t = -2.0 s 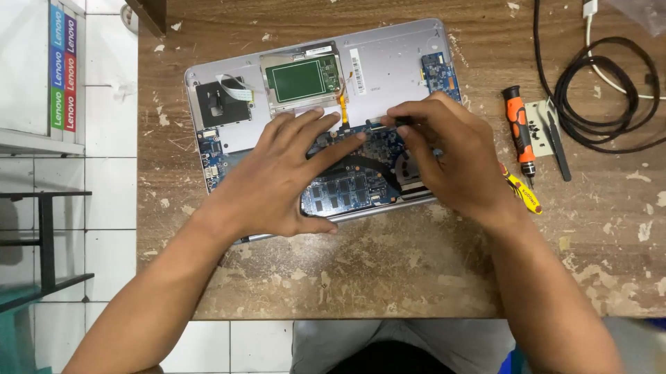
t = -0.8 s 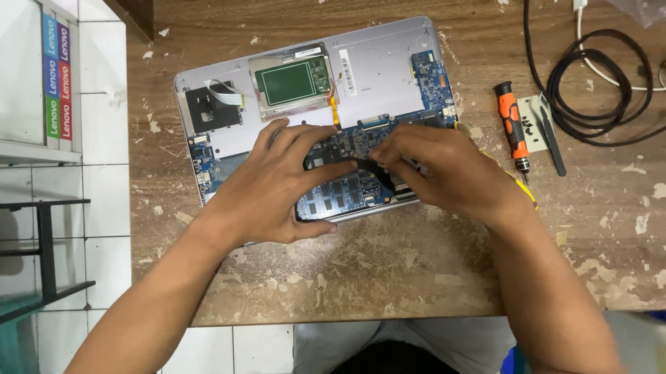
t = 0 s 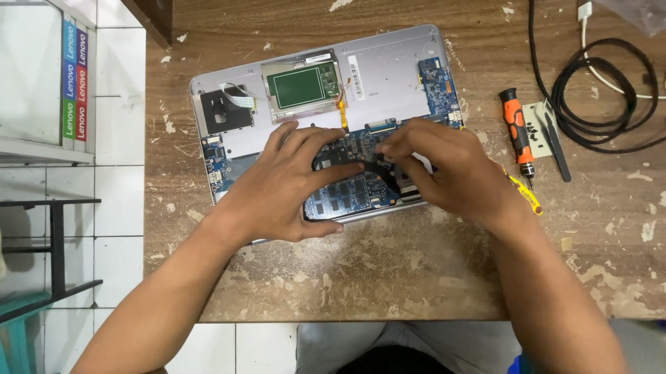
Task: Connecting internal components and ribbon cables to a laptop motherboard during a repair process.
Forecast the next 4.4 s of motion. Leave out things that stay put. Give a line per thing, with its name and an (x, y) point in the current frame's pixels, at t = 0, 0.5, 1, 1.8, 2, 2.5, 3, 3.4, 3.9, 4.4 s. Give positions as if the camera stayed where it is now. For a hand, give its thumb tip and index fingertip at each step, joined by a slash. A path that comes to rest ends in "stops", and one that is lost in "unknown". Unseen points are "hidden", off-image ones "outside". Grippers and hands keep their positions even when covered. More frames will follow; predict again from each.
left hand: (341, 232)/(361, 168) (340, 230)/(360, 170) (343, 230)/(352, 158) (342, 203)/(341, 154) (341, 203)/(344, 153) (341, 203)/(339, 146) (338, 197)/(335, 151) (315, 179)/(313, 160) stops
right hand: (395, 158)/(396, 161) (385, 155)/(385, 163) (386, 145)/(383, 142) (383, 147)/(383, 146) (380, 149)/(381, 144) (379, 150)/(381, 143) (377, 151)/(377, 145) stops

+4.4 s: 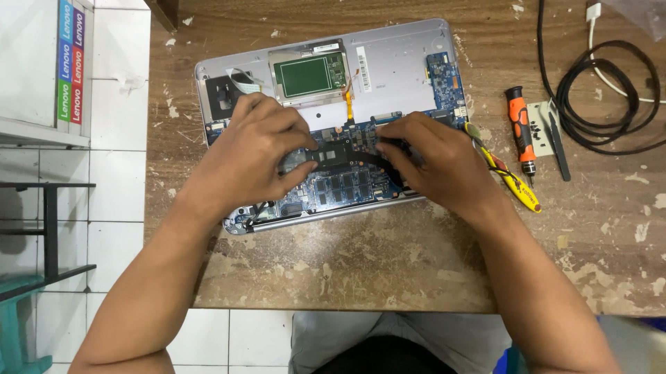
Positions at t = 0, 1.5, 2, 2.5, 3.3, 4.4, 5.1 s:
left hand: (318, 170)/(314, 151) (318, 175)/(314, 153) (322, 178)/(314, 154) (329, 174)/(309, 152) (329, 174)/(309, 153) (341, 179)/(342, 145) (338, 179)/(339, 144)
right hand: (382, 148)/(383, 136) (381, 148)/(385, 139) (382, 144)/(390, 145) (362, 162)/(372, 162) (387, 142)/(379, 139) (391, 136)/(392, 128) (380, 146)/(380, 138)

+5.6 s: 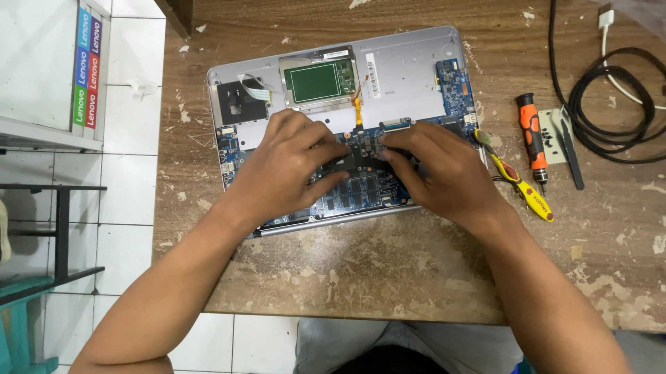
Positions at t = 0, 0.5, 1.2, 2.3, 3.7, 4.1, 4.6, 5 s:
open silver laptop with exposed motherboard: (346, 131) (346, 131) (346, 131) (346, 131) (344, 150) stops
left hand: (348, 183)/(347, 151) (350, 180)/(349, 154) (349, 178)/(353, 150) (350, 175)/(351, 151) (353, 249)/(373, 141) (352, 256)/(374, 145) (355, 241)/(370, 143) (353, 238)/(373, 147)
right hand: (387, 152)/(387, 146) (385, 153)/(385, 148) (382, 153)/(383, 149) (402, 143)/(392, 142) (393, 148)/(400, 146) (389, 159)/(388, 163) (382, 172)/(384, 168) (393, 173)/(390, 170)

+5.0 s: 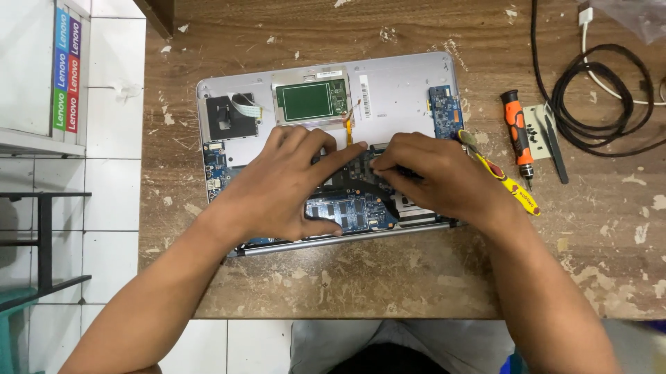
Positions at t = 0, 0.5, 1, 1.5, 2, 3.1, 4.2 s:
left hand: (344, 238)/(361, 146) (342, 234)/(363, 153) (335, 234)/(362, 157) (335, 234)/(361, 157) (335, 230)/(359, 155) (335, 228)/(354, 159) (336, 229)/(350, 161)
right hand: (382, 172)/(379, 169) (386, 176)/(388, 173) (388, 179)/(384, 176) (397, 177)/(391, 174) (399, 177)/(395, 173) (391, 179)/(390, 176) (380, 176)/(372, 172)

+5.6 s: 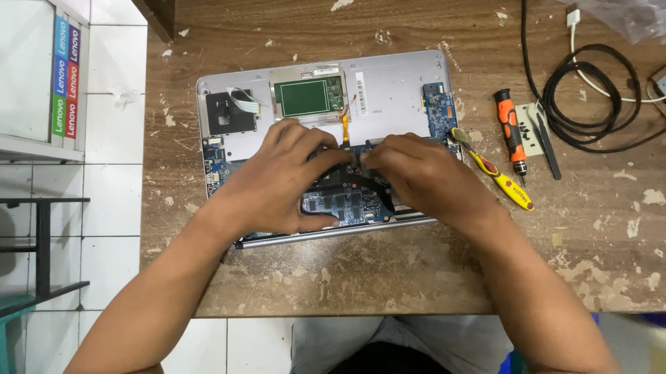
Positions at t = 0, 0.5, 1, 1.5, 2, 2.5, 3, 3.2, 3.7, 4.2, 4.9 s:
left hand: (335, 228)/(349, 156) (337, 228)/(350, 156) (335, 228)/(347, 159) (337, 228)/(352, 141) (340, 225)/(355, 145) (339, 226)/(354, 149) (343, 237)/(359, 152) (342, 220)/(356, 151) (343, 208)/(354, 153) (341, 190)/(349, 154) (340, 188)/(344, 158)
right hand: (379, 163)/(369, 162) (383, 154)/(374, 157) (388, 145)/(374, 147) (391, 147)/(377, 142) (393, 156)/(381, 155) (400, 168)/(391, 171) (396, 168)/(384, 172) (403, 167)/(392, 171) (403, 183)/(375, 188) (402, 169)/(387, 174) (379, 198)/(362, 199)

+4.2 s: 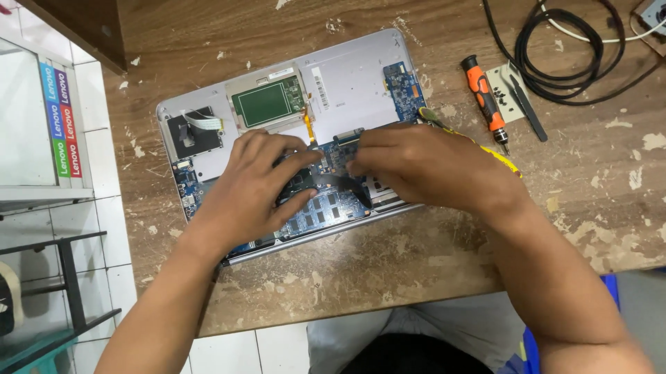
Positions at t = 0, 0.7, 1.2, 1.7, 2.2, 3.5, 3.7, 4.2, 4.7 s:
left hand: (316, 194)/(317, 156) (316, 192)/(314, 160) (311, 179)/(310, 170) (313, 174)/(317, 162) (295, 177)/(294, 155) (285, 199)/(286, 170) (287, 201)/(286, 166) (287, 204)/(288, 169) (287, 204)/(292, 173)
right hand: (371, 163)/(357, 171) (354, 196)/(335, 200) (334, 182)/(322, 174) (328, 177)/(328, 173) stops

